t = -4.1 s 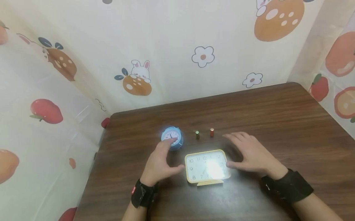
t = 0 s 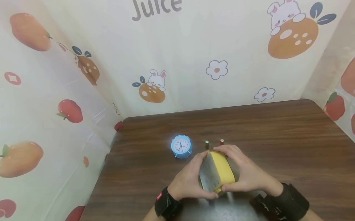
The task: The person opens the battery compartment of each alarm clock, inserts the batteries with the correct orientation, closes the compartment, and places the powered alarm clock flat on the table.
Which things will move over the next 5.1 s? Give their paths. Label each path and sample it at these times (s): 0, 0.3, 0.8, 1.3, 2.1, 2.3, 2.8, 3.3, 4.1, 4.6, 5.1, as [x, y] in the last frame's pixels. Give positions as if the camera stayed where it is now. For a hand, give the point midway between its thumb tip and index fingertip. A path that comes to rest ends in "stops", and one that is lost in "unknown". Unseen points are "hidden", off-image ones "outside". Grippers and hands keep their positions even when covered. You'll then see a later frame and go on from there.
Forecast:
yellow rectangular alarm clock: [217, 171] [215, 171] [213, 172] [212, 172] [210, 174] [211, 174] [215, 174] [216, 176] stops
left hand: [215, 174] [214, 173] [212, 174] [211, 173] [210, 173] [209, 173] [208, 174] [207, 175] [205, 181] stops
right hand: [218, 170] [216, 170] [217, 173] [215, 178] [216, 179] [218, 179] [220, 178] [222, 178] [222, 178] [220, 179] [219, 179]

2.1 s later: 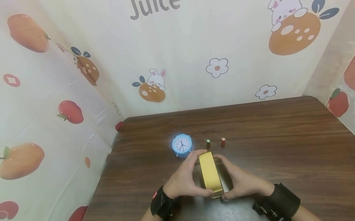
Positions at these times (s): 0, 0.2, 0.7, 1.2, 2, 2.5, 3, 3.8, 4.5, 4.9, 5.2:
yellow rectangular alarm clock: [211, 174] [212, 174] [216, 174] [217, 175] stops
left hand: [211, 173] [210, 172] [209, 173] [208, 175] [207, 180] [205, 180] [206, 180] [208, 178] stops

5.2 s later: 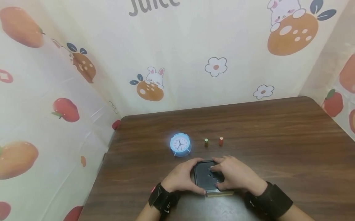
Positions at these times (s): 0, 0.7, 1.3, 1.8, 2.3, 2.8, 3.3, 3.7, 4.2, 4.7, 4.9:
right hand: [214, 179] [213, 180] [213, 181] [216, 186] [218, 190] [217, 193] [214, 184] [211, 182] stops

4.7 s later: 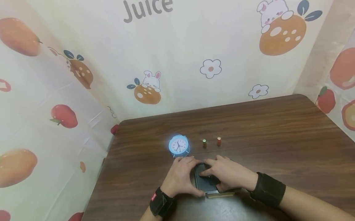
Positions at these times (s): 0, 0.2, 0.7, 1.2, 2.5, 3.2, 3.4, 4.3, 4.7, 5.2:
black battery cover: hidden hidden [215, 180] [214, 180] [242, 151] [252, 152] [252, 152] [252, 150] [252, 149] hidden
right hand: [208, 184] [209, 182] [217, 179] [219, 181] [246, 153] [259, 153] [259, 153] [253, 149] [247, 144] [240, 143]

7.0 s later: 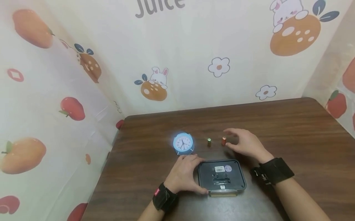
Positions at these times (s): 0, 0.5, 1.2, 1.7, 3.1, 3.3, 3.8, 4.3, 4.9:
red battery: [224, 141] [224, 142] [224, 141] [226, 141] [231, 157] [229, 162] [225, 175] [223, 176] [220, 178]
right hand: [226, 139] [224, 141] [223, 141] [225, 140] [230, 156] [228, 161] [224, 176] [221, 178] [217, 184]

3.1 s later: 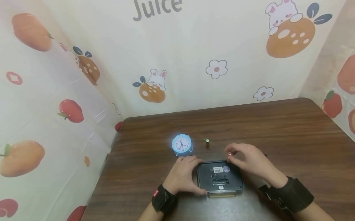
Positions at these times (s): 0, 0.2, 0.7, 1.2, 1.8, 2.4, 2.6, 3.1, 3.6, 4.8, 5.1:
red battery: [229, 157] [227, 162] [224, 175] [221, 176] [218, 178] [216, 180] [219, 180] [219, 181] [219, 180] hidden hidden
right hand: [228, 156] [226, 161] [222, 175] [219, 178] [216, 184] [214, 180] [213, 174] [212, 171] stops

